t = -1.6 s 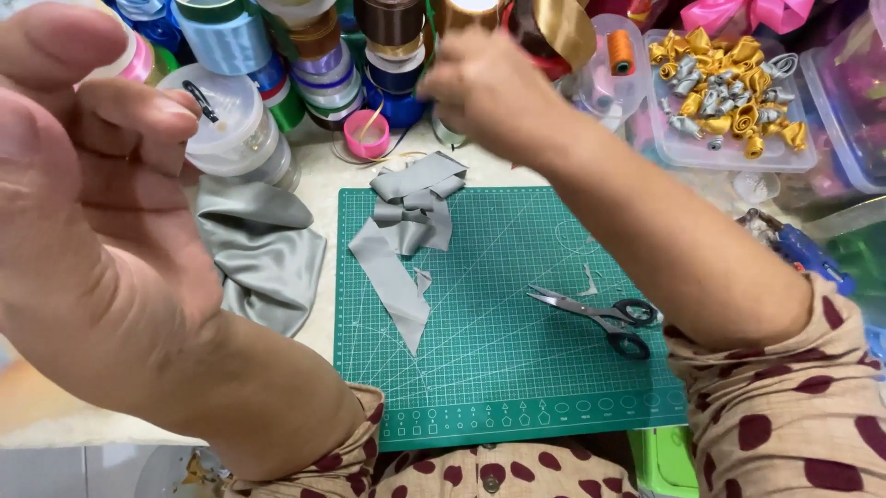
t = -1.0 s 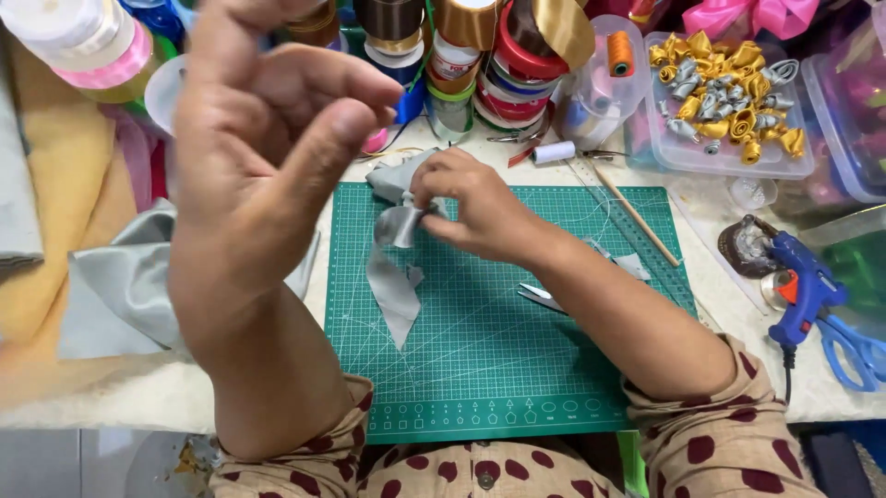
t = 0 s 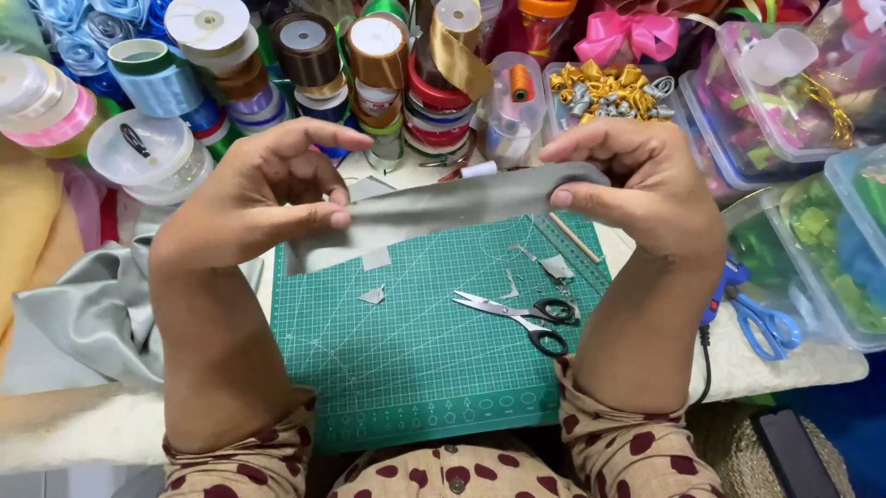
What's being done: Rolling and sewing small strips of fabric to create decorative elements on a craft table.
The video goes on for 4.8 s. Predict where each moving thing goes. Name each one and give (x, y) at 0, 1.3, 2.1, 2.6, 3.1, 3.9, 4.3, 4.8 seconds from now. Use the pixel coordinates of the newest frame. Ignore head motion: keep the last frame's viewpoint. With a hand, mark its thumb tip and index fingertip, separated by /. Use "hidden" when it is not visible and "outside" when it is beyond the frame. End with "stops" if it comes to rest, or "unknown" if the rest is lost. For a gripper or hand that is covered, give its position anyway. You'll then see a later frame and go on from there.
grey satin fabric strip: (446, 208) (443, 174) (423, 194) (430, 191) (387, 164) (320, 161) (321, 156) (375, 221)
left hand: (347, 213)/(367, 147) (494, 213)/(477, 149) (455, 175)/(463, 161) (449, 169)/(463, 160) (419, 155)/(449, 128) (394, 151)/(418, 96) (411, 152)/(410, 91) (422, 173)/(400, 78)
right hand: (550, 196)/(545, 160) (463, 171)/(488, 115) (468, 155)/(473, 159) (462, 161)/(462, 150) (460, 143)/(444, 135) (445, 158)/(424, 149) (441, 168)/(421, 153) (436, 171)/(429, 137)

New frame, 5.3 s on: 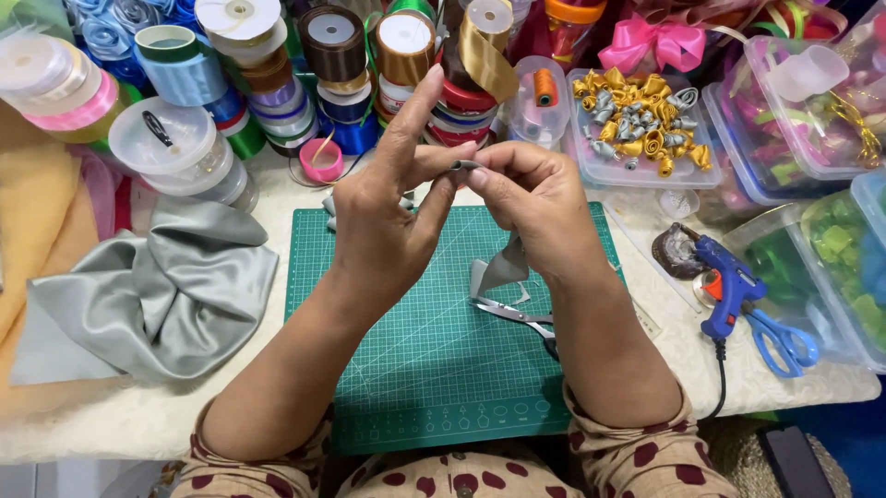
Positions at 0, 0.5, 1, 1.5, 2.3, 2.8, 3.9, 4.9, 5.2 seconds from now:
left hand: (459, 167)/(435, 86) (471, 167)/(483, 132) (494, 175)/(508, 162) (480, 176)/(414, 76) (491, 174)/(506, 142) (483, 176)/(410, 74) (480, 171)/(404, 68) (487, 167)/(434, 99) (481, 174)/(420, 74)
right hand: (471, 172)/(471, 173) (495, 169)/(488, 174) (506, 169)/(499, 175) (491, 166)/(487, 170) (498, 161)/(487, 170) (489, 165)/(484, 173) (488, 166)/(482, 170) (493, 156)/(489, 164) (490, 166)/(487, 171)

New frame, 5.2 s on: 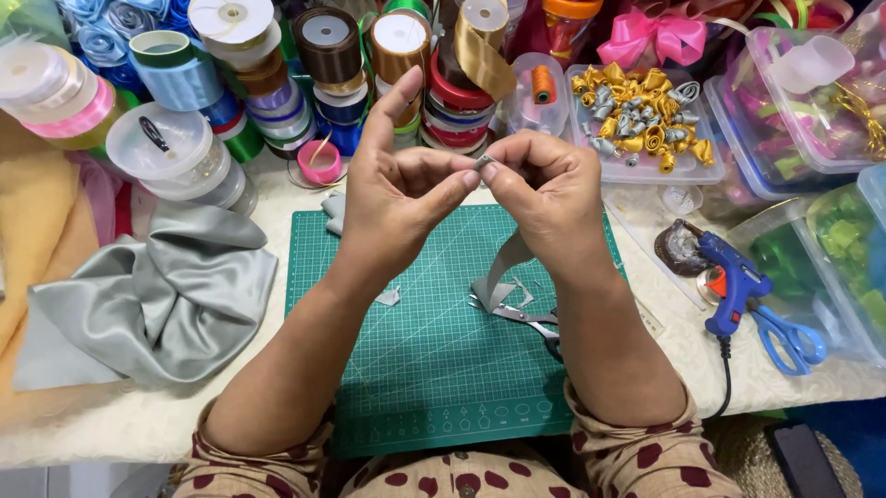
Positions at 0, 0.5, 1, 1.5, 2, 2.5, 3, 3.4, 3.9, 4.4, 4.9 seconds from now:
grey satin fabric strip: (515, 249) (512, 254) (498, 256) (526, 254) (523, 202) (497, 180) (481, 164) (504, 173) (504, 185) (486, 169) (511, 185)
left hand: (476, 173)/(414, 73) (464, 165)/(421, 106) (472, 160)/(497, 143) (476, 197)/(449, 91) (475, 181)/(414, 69) (468, 175)/(405, 66) (465, 169)/(408, 109) (481, 173)/(482, 169) (483, 199)/(438, 83) (473, 183)/(394, 70) (481, 169)/(477, 147)
right hand: (487, 164)/(484, 170) (477, 165)/(476, 169) (480, 159)/(479, 171) (481, 187)/(485, 189) (515, 155)/(487, 174) (500, 169)/(486, 177) (487, 162)/(482, 169) (482, 168)/(482, 173) (494, 182)/(494, 189) (484, 173)/(479, 174) (476, 165)/(483, 185)

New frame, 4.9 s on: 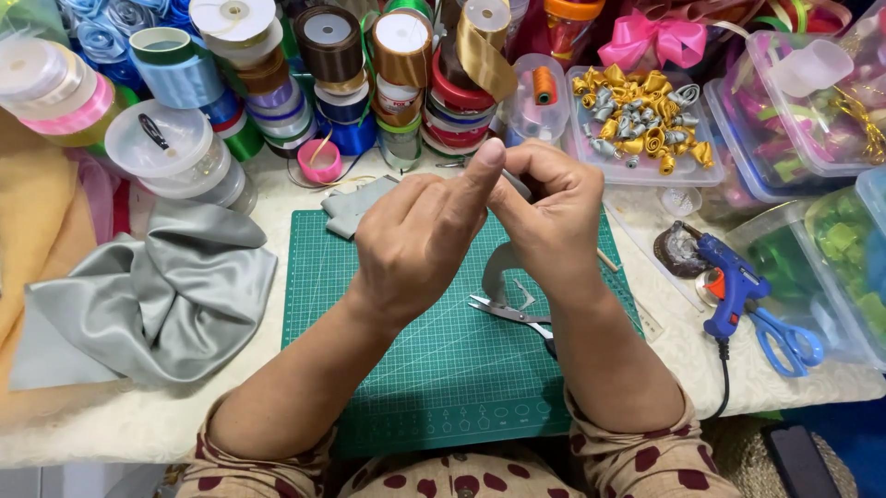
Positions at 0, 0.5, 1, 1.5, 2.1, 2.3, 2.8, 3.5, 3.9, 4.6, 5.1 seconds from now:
grey satin fabric strip: (515, 187) (494, 187) (496, 186) (487, 170) (513, 174) (498, 195) (493, 170) (520, 187) (501, 191) (512, 183) (498, 188)
left hand: (484, 171)/(482, 148) (471, 195)/(448, 87) (480, 199)/(430, 73) (469, 178)/(405, 109) (488, 186)/(423, 97) (483, 207)/(451, 83) (484, 185)/(397, 76) (488, 180)/(480, 177) (487, 207)/(448, 82) (484, 176)/(459, 145) (481, 199)/(428, 70)
right hand: (479, 166)/(486, 186) (489, 188)/(482, 183) (497, 192)/(495, 187) (492, 173)/(490, 172) (499, 173)/(502, 178) (496, 195)/(494, 193) (505, 174)/(496, 170) (488, 176)/(499, 182) (496, 192)/(493, 191) (480, 177)/(486, 178) (498, 190)/(490, 182)

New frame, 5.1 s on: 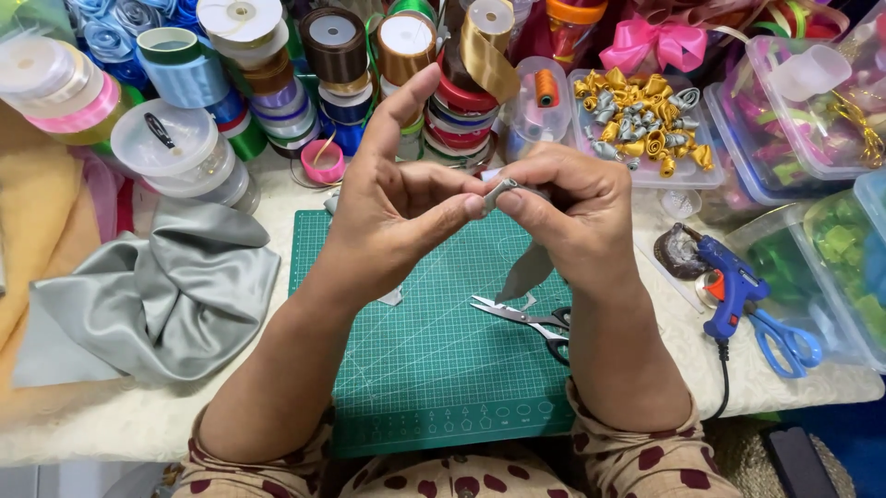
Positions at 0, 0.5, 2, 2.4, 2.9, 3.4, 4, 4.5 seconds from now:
grey satin fabric strip: (501, 190) (496, 177) (495, 177) (493, 174) (487, 166) (510, 169) (494, 170) (508, 168)
left hand: (484, 200)/(432, 72) (484, 190)/(406, 75) (484, 196)/(429, 76) (487, 187)/(413, 71) (476, 175)/(422, 120) (500, 186)/(468, 141) (481, 180)/(406, 83) (497, 179)/(464, 129)
right hand: (501, 191)/(493, 183) (505, 182)/(493, 180) (496, 178)/(499, 159) (503, 172)/(496, 147) (494, 172)/(487, 168) (505, 167)/(501, 177) (495, 171)/(501, 177) (505, 165)/(513, 177)

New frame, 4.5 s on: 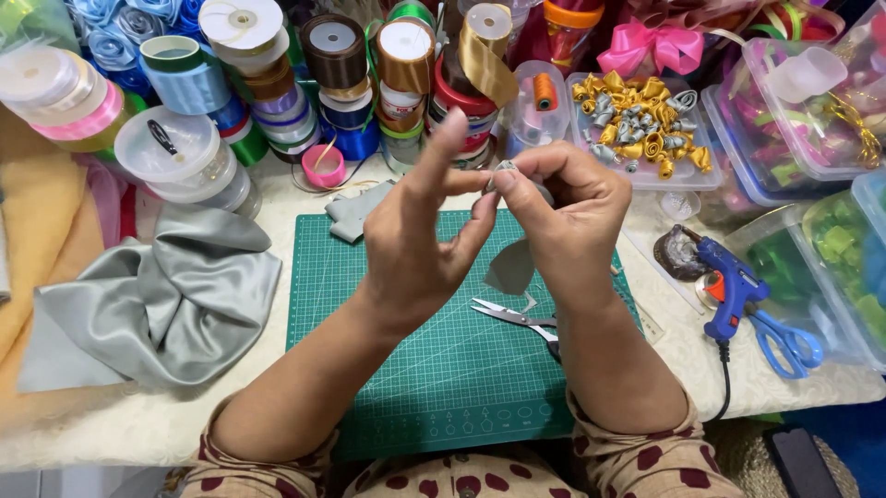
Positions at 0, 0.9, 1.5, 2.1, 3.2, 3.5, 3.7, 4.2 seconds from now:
grey satin fabric strip: (505, 170) (489, 174) (487, 177) (489, 174) (476, 164) (477, 177) (481, 198) (479, 213)
left hand: (494, 181)/(460, 132) (482, 193)/(485, 171) (486, 198)/(492, 177) (486, 184)/(492, 180) (478, 175)/(489, 169) (476, 174)/(486, 168) (481, 176)/(489, 169) (486, 176)/(487, 165)
right hand: (502, 167)/(511, 179) (493, 173)/(501, 162) (491, 177)/(494, 161) (509, 161)/(511, 165) (507, 166)/(488, 160) (495, 167)/(491, 160) (494, 165)/(494, 156) (490, 171)/(495, 170)

